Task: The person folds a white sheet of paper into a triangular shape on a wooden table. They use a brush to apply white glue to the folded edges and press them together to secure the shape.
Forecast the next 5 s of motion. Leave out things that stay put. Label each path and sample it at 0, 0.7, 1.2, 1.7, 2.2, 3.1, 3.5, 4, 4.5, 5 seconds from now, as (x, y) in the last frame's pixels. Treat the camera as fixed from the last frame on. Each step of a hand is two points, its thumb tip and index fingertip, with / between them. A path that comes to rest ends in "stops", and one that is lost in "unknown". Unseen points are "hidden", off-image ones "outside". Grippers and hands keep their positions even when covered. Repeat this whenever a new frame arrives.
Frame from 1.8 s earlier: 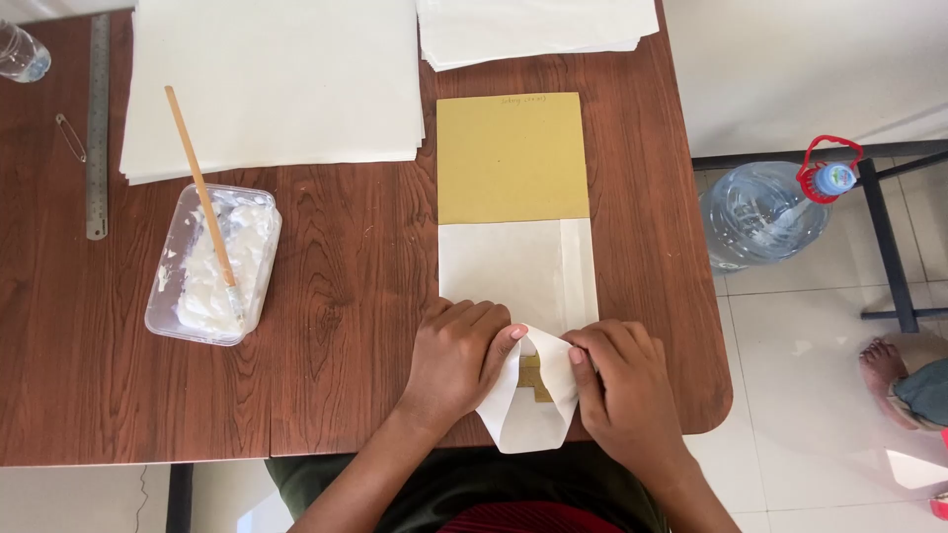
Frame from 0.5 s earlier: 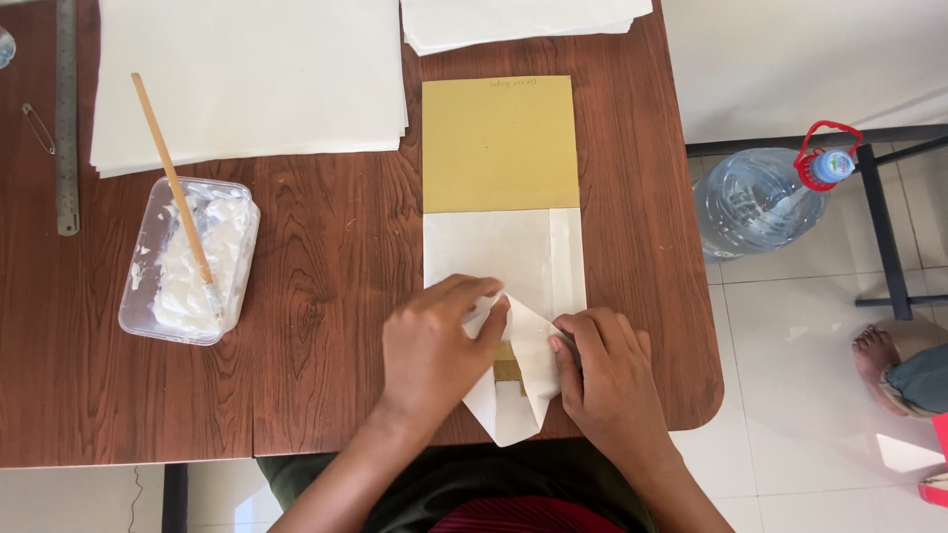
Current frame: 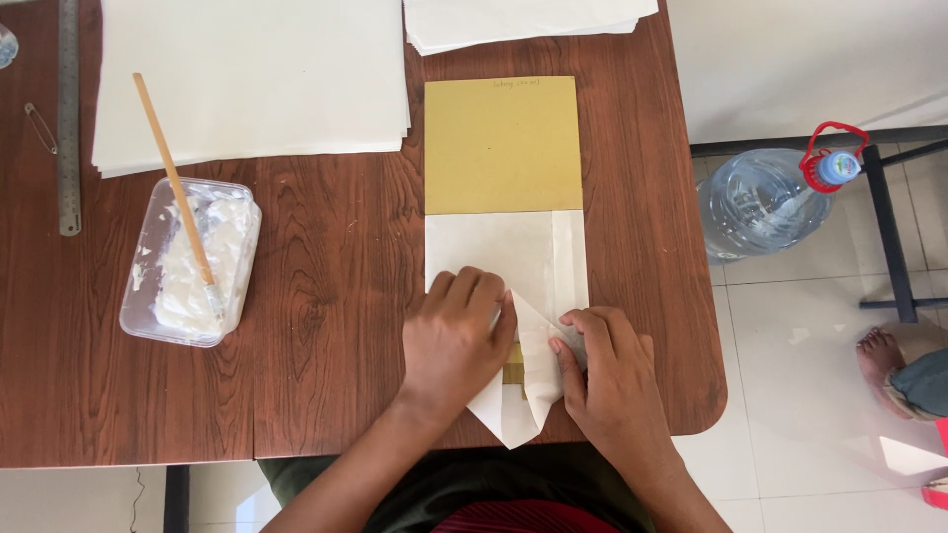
left hand: (498, 292)/(494, 303) (499, 302)/(482, 304) (505, 298)/(499, 303) (502, 289)/(492, 300) (487, 278)/(483, 285) (514, 433)/(494, 300) (489, 410)/(494, 310) (487, 373)/(481, 294) (487, 377)/(514, 309) (486, 384)/(504, 288)
right hand: (559, 343)/(564, 324) (562, 344)/(555, 313) (525, 299)/(520, 301) (524, 290)/(524, 296) (521, 284)/(520, 285) (538, 420)/(524, 391) (508, 461)/(502, 401) (496, 498)/(493, 430) (497, 517)/(486, 450) (479, 485)/(469, 432)

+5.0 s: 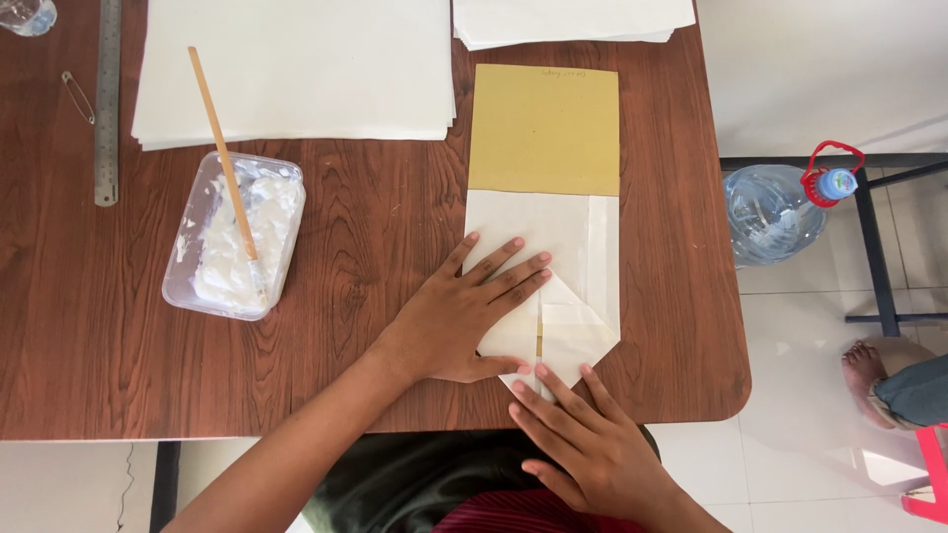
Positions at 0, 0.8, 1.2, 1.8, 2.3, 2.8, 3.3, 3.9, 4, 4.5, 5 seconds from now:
wooden-handled glue brush: (227, 169) (227, 169) (227, 169) (227, 169) (227, 169) (227, 169) (227, 169) (227, 169) (227, 169) (194, 135) (152, 68)
left hand: (524, 365)/(547, 272) (518, 318)/(546, 268) (520, 320)/(546, 269) (520, 320)/(544, 258) (518, 308)/(539, 257) (513, 300)/(539, 259) (512, 293)/(541, 259) (518, 297)/(546, 261) stops
right hand: (520, 459)/(512, 409) (537, 390)/(542, 317) (527, 393)/(525, 318) (533, 475)/(515, 398) (548, 422)/(518, 398) (549, 427)/(536, 390) (578, 394)/(572, 386) (239, 121)/(270, 150) (189, 118)/(255, 145) (151, 123)/(170, 130) (113, 96)/(151, 92)

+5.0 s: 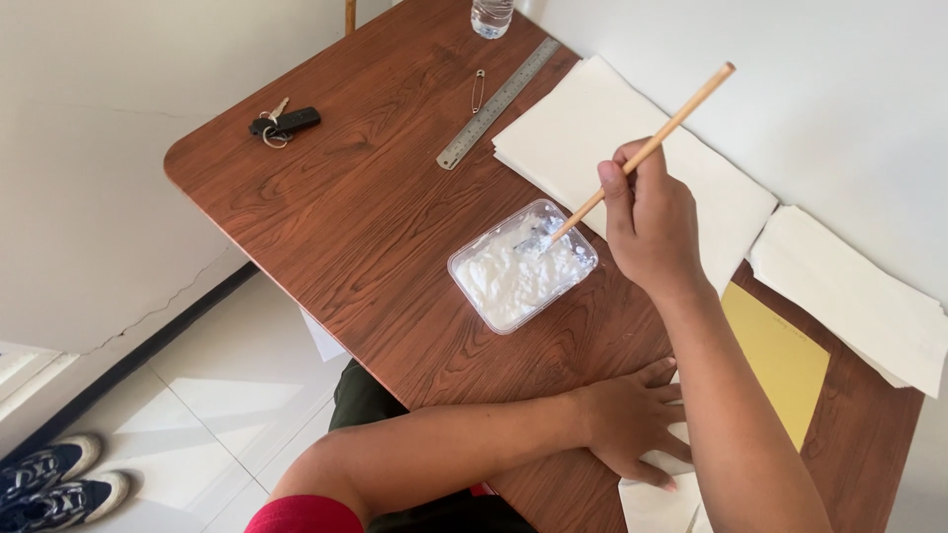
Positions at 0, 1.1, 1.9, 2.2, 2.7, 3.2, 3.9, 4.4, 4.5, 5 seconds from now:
white folded paper sleeve with yellow card insert: (674, 492) (694, 497) (705, 504) (716, 502) (737, 507) (725, 499) stops
wooden-handled glue brush: (630, 163) (697, 203) (785, 281) (945, 469) outside outside outside outside outside outside
left hand: (671, 486)/(704, 466) (673, 494)/(704, 460) (678, 487)/(718, 470) (682, 496)/(719, 467) (709, 495)/(743, 495) (675, 512)/(732, 477) (667, 516)/(725, 473) (670, 516)/(727, 474) (668, 515)/(729, 473) (675, 520)/(729, 474)
right hand: (610, 167)/(618, 175) (675, 191)/(675, 226) (838, 275)/(813, 291) outside outside outside outside outside outside outside

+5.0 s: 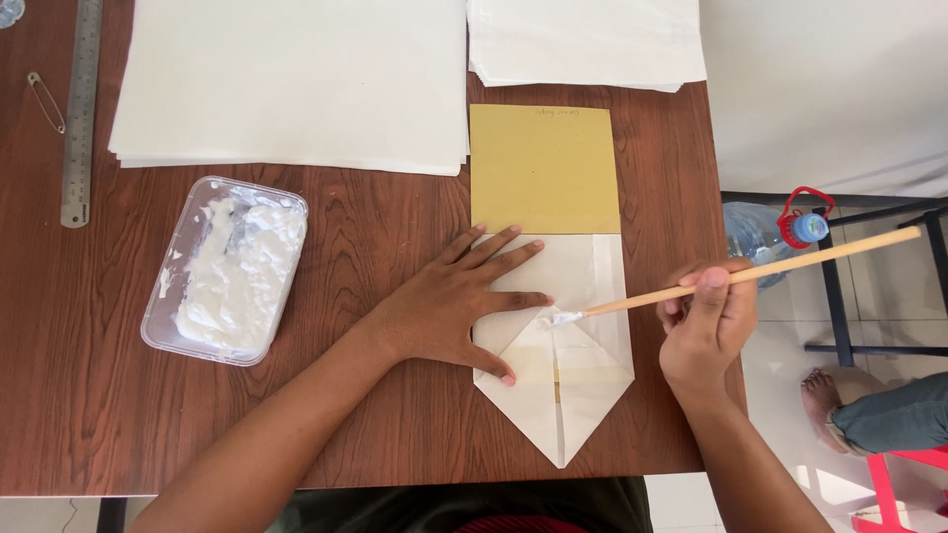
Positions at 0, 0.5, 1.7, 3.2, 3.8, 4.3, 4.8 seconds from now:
wooden-handled glue brush: (735, 277) (769, 292) (756, 282) (762, 286) (760, 302) (359, 189) (214, 194)
left hand: (516, 386)/(549, 300) (515, 386)/(550, 300) (518, 381)/(552, 302) (518, 383)/(554, 302) (506, 386)/(547, 303) (518, 375)/(554, 292) (527, 377)/(560, 284)
right hand: (719, 271)/(691, 285) (767, 280)/(734, 295) (740, 273)/(713, 293) (759, 277)/(725, 296) (778, 293)/(743, 312) (325, 167)/(350, 170) (147, 184)/(217, 199)

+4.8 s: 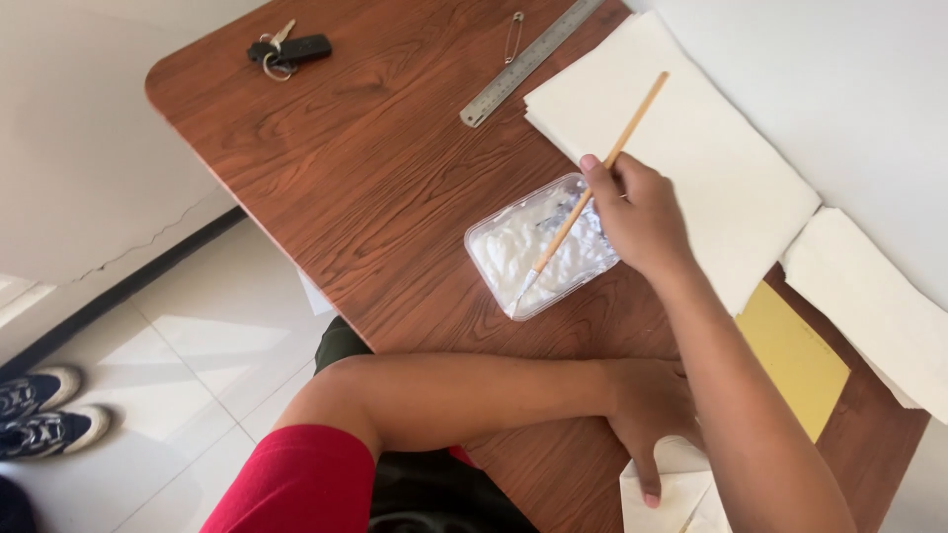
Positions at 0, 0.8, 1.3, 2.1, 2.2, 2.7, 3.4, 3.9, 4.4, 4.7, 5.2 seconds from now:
white folded paper sleeve with yellow card insert: (693, 481) (701, 480) (697, 487) (703, 492) (705, 494) (699, 493) (714, 500) (697, 498) (699, 498) (702, 500) (710, 503)
left hand: (651, 505)/(733, 463) (645, 480)/(712, 440) (665, 472)/(684, 463) (678, 471)/(676, 471) (683, 474)/(678, 471) (672, 475)/(677, 475) (684, 493)/(686, 491) (688, 491)/(684, 477) (671, 481)/(680, 488) (673, 496)/(673, 495) (683, 512)/(679, 504)
right hand: (588, 160)/(607, 202) (736, 279)/(726, 303) outside/(710, 524) outside outside outside outside outside outside outside outside

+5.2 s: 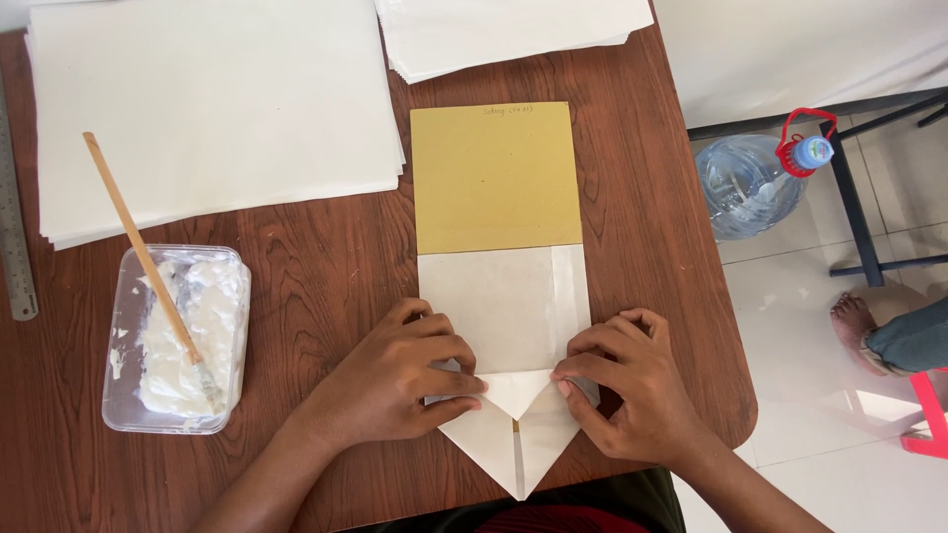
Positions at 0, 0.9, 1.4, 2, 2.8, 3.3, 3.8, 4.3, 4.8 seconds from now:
left hand: (485, 400)/(479, 396) (511, 392)/(478, 419) (505, 387)/(476, 422) (496, 395)/(482, 416) (507, 387)/(506, 392) (508, 364)/(497, 362) (505, 405)/(494, 375) (500, 379)/(485, 391) (504, 403)/(474, 417)
right hand: (563, 380)/(558, 380) (559, 378)/(560, 376) (548, 403)/(563, 394) (547, 395)/(544, 410) (551, 391)/(554, 392) (545, 371)/(544, 362) (542, 371)/(549, 368) (554, 373)/(552, 375) (578, 384)/(556, 393)

